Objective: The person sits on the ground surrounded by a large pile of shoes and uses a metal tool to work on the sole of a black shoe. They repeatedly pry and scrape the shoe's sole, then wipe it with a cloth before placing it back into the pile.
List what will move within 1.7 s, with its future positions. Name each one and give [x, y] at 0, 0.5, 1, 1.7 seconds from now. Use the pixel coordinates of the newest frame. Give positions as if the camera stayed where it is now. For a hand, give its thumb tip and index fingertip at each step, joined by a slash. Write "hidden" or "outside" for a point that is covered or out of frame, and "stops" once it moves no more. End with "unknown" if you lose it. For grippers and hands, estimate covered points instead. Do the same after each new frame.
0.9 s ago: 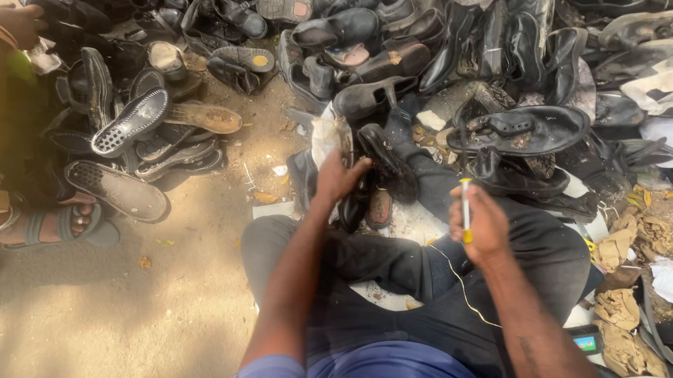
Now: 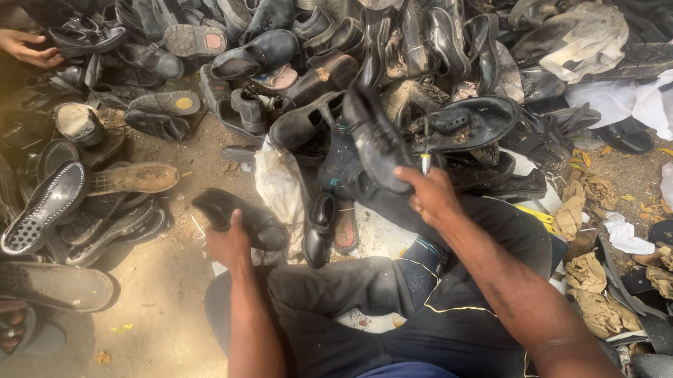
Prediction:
yellow-handled metal tool: [426, 155] [436, 152] [482, 128] [470, 147]
dusty black leather shoe: [376, 136] [442, 68] stops
black round-toed shoe: [241, 218] [366, 134] [376, 102] [376, 102]
glossy black shoe: [449, 42] [449, 42] [436, 43] [321, 145]
left hand: [238, 211]/[221, 221] [349, 105]/[326, 98] [461, 34]/[436, 36] [331, 157]/[333, 134]
right hand: [398, 174]/[402, 178] [417, 159]/[417, 145] [450, 139]/[452, 127] [442, 156]/[445, 145]

